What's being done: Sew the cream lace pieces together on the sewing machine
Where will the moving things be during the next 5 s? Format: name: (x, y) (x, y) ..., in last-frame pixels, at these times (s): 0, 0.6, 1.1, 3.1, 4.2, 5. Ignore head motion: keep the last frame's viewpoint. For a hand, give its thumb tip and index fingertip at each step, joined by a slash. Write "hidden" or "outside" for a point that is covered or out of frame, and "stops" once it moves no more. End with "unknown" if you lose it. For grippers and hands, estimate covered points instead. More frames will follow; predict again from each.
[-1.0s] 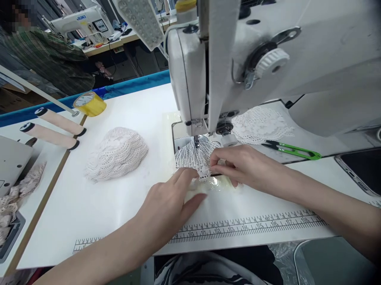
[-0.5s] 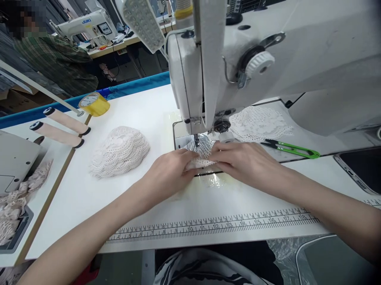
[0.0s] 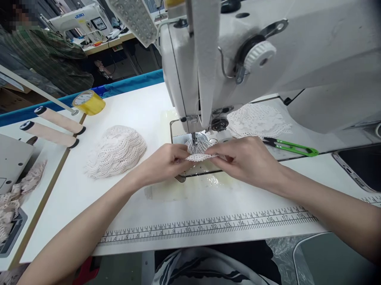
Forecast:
cream lace piece: (199, 151) (197, 154) (197, 150) (191, 140) (187, 137) (187, 135)
left hand: (195, 162)/(182, 174) (193, 171)/(202, 163) (191, 161)/(199, 152) (193, 159)/(199, 149) (196, 160)/(198, 150) (195, 159)/(197, 147)
right hand: (213, 153)/(205, 156) (214, 161)/(207, 169) (212, 152)/(204, 157) (204, 148)/(201, 149) (204, 150)/(200, 145) (204, 149)/(206, 150)

